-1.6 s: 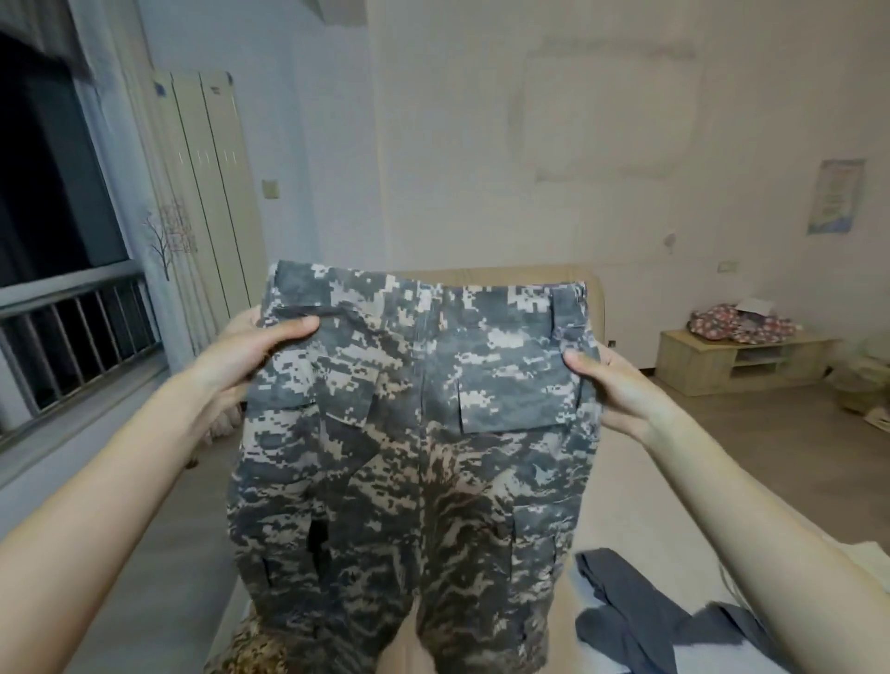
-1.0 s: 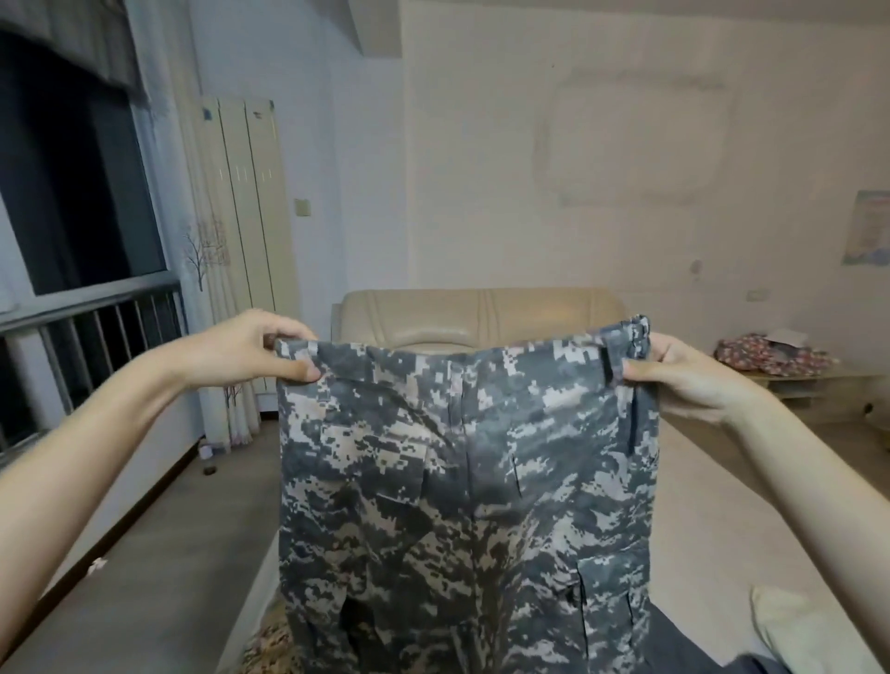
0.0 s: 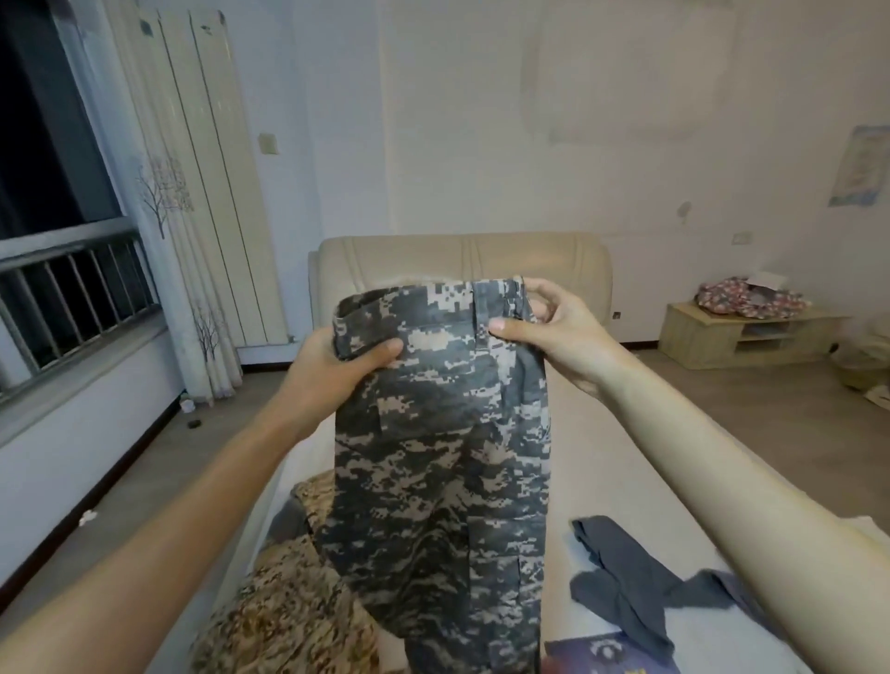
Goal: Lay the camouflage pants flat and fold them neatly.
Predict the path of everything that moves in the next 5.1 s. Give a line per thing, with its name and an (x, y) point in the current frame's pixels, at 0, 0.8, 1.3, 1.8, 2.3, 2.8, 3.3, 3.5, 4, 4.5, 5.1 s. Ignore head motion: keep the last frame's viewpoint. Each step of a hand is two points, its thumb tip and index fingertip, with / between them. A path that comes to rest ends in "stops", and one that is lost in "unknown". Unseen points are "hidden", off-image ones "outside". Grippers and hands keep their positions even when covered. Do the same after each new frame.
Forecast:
gray digital camouflage pants: (445, 479) (517, 357) (515, 664) (506, 665) outside (504, 673) (502, 670) (503, 661) (504, 611) (503, 609) (506, 585)
left hand: (398, 342)/(389, 328) (516, 236)/(509, 230) outside (478, 667)/(469, 665) outside outside outside outside (461, 575)/(466, 589) (479, 661)/(465, 613) (463, 580)/(479, 570)
right hand: (490, 325)/(496, 290) (593, 251)/(607, 226) outside outside outside outside outside outside (550, 610)/(548, 614) (532, 653)/(547, 622) (550, 633)/(550, 607)

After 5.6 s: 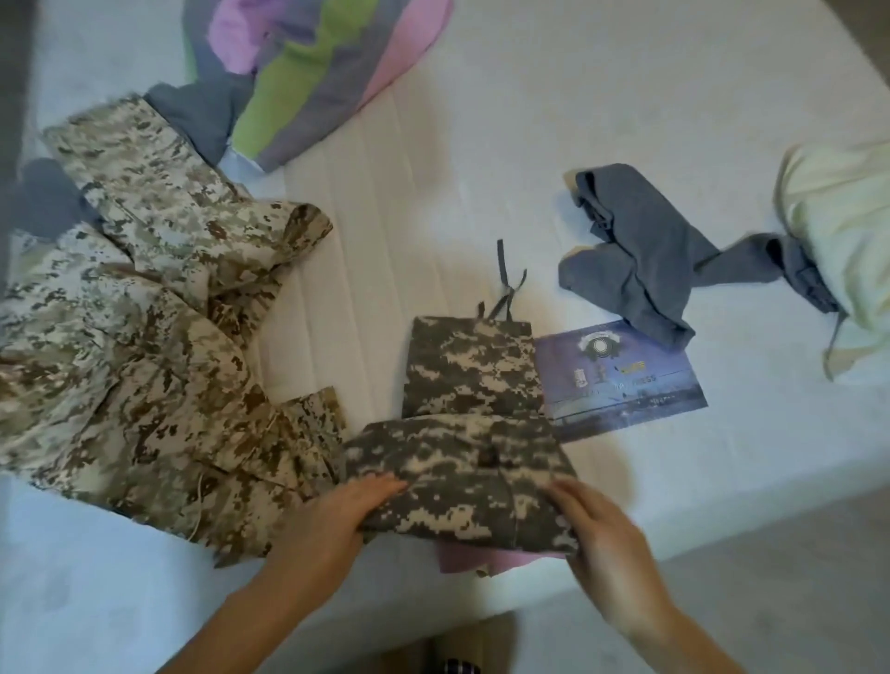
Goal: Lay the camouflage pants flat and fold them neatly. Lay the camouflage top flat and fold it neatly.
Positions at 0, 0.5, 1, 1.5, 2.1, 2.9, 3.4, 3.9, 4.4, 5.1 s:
gray digital camouflage pants: (466, 452) (470, 345) (461, 337) (488, 307) (608, 438) (593, 433) stops
folded pink garment: (487, 559) (487, 559) (487, 559) (501, 472) (467, 469) (454, 465) (434, 486) stops
tan desert camouflage pants: (146, 410) (146, 410) (146, 410) (146, 410) (146, 410) (146, 410) (193, 426) (185, 455) outside hidden
left hand: (354, 521)/(408, 465) (390, 298)/(385, 300) (398, 359)/(367, 347) (475, 454)/(442, 453) (420, 451)/(396, 434) (457, 447)/(436, 393) (147, 512)/(88, 527) (21, 444)/(24, 436) unknown
right hand: (568, 556)/(542, 497) (552, 319)/(569, 310) (506, 330)/(519, 348) (530, 309)/(536, 297) (621, 489)/(604, 483) (473, 506)/(482, 461) (322, 470)/(354, 425) (343, 551)/(349, 533) outside/(53, 271) unknown

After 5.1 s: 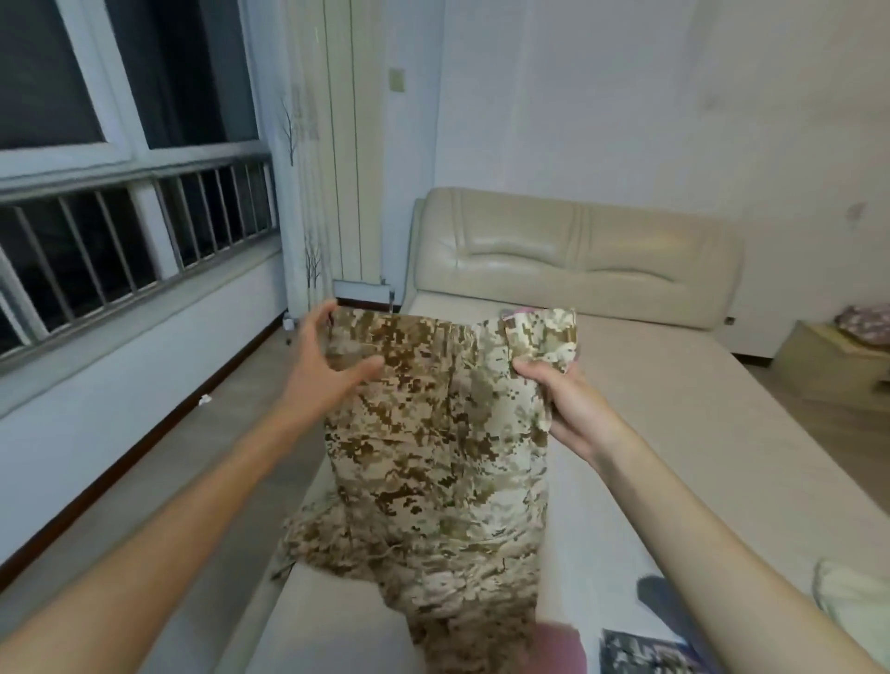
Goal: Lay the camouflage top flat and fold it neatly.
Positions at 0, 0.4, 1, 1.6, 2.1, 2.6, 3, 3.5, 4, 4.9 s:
tan desert camouflage pants: (445, 472) (511, 509) (331, 504) (345, 504) (394, 481) (413, 520) (421, 485) (396, 471) (351, 497) (342, 568)
left hand: (387, 358)/(343, 302) (406, 432)/(399, 420) (396, 382)/(363, 382) (292, 366)/(286, 333) (289, 353)/(290, 332) (323, 385)/(301, 361) (317, 354)/(314, 347) (287, 345)/(293, 341) (366, 348)/(354, 357) (334, 397)/(319, 404)
right hand: (507, 359)/(501, 350) (577, 333)/(559, 318) (450, 455)/(468, 448) (526, 408)/(548, 376) (600, 377)/(641, 378) (573, 462)/(633, 437) (609, 409)/(603, 398) (568, 377)/(533, 389) (471, 386)/(447, 401) (531, 412)/(529, 428)

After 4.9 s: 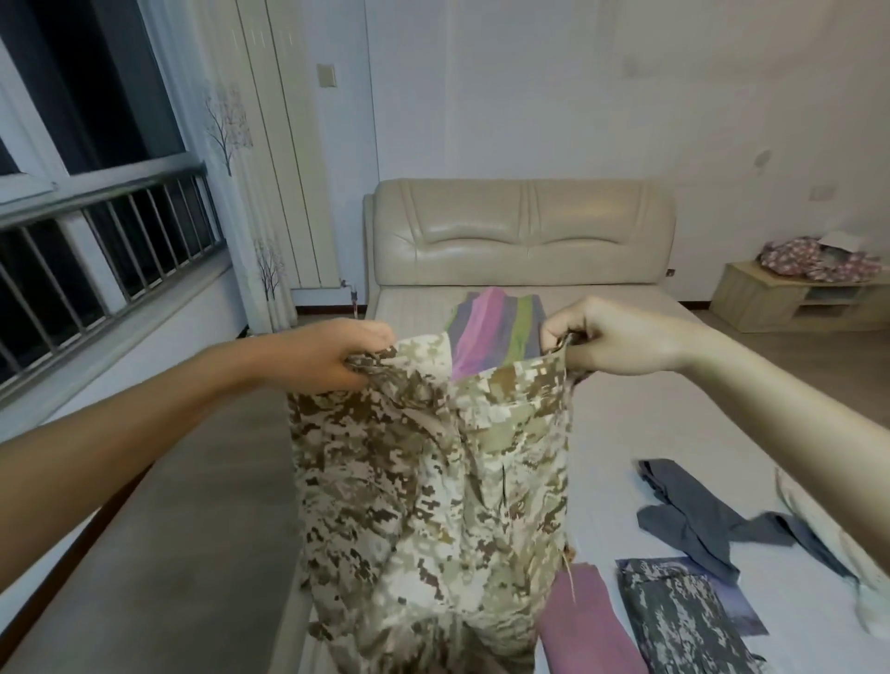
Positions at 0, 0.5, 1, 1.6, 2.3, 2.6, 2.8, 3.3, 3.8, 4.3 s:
tan desert camouflage pants: (438, 514) (451, 475) (436, 484) (444, 433) (456, 511) (452, 499) (446, 479) (444, 551) (444, 531) (442, 542)
left hand: (388, 377)/(376, 386) (459, 327)/(429, 339) (418, 314)/(425, 301) (427, 319)/(403, 291) (411, 491)/(409, 476) (417, 467)/(416, 462) (395, 411)/(375, 398) outside (482, 628)/(475, 610) outside
right hand: (563, 359)/(566, 372) (477, 308)/(467, 287) (474, 319)/(466, 322) (504, 360)/(498, 333) (506, 475)/(504, 458) (495, 464)/(491, 449) (481, 409)/(502, 407) outside (515, 658)/outside (527, 606)/(514, 609)

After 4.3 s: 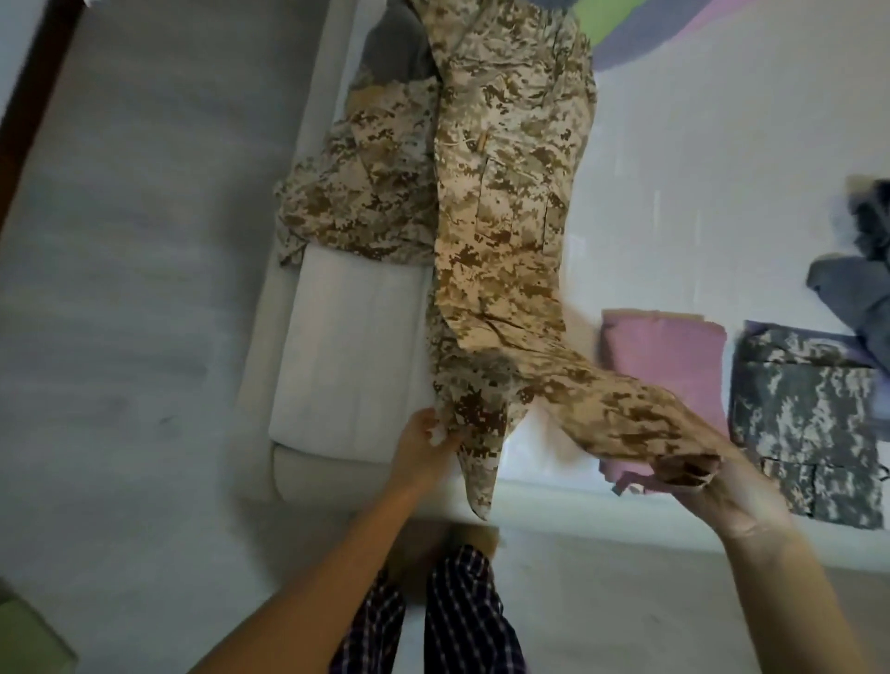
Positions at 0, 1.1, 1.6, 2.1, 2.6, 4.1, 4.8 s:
tan desert camouflage pants: (503, 257) (519, 279) (522, 270) (527, 278) (520, 279) (494, 279) (491, 275)
left hand: (466, 433)/(443, 415) (458, 423)/(437, 402) (503, 492)/(506, 440) (492, 504)/(496, 484) (520, 507)/(520, 468) (417, 438)/(411, 402) (412, 430)/(417, 418)
right hand: (648, 405)/(619, 399) (536, 457)/(536, 449) (540, 468)/(542, 454) (562, 472)/(563, 457) (545, 466)/(541, 454) (557, 412)/(573, 412) (557, 329)/(553, 316)

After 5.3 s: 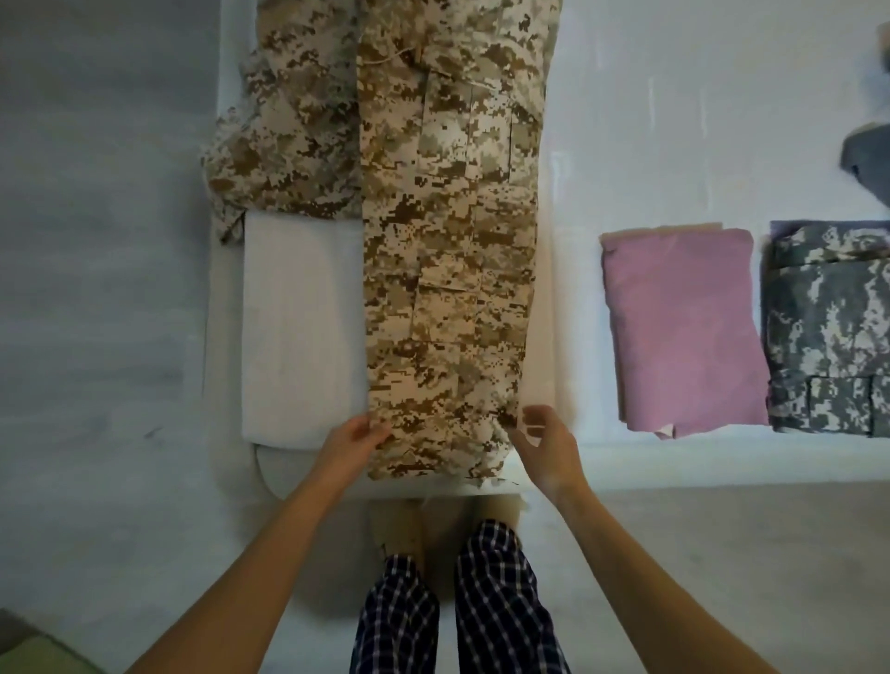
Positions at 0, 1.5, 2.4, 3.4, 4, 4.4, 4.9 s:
tan desert camouflage pants: (452, 222) (450, 249) (465, 275) (463, 209) (466, 226) (464, 238) (465, 235)
left hand: (388, 420)/(387, 419) (413, 437)/(404, 424) (419, 524)/(413, 528) (418, 415)/(407, 410) (424, 363)/(414, 358) (414, 350)/(384, 344) (425, 401)/(415, 387)
right hand: (508, 428)/(521, 411) (482, 428)/(494, 426) (526, 521)/(535, 528) (502, 431)/(519, 413) (524, 357)/(525, 344) (524, 388)/(546, 378) (503, 401)/(517, 379)

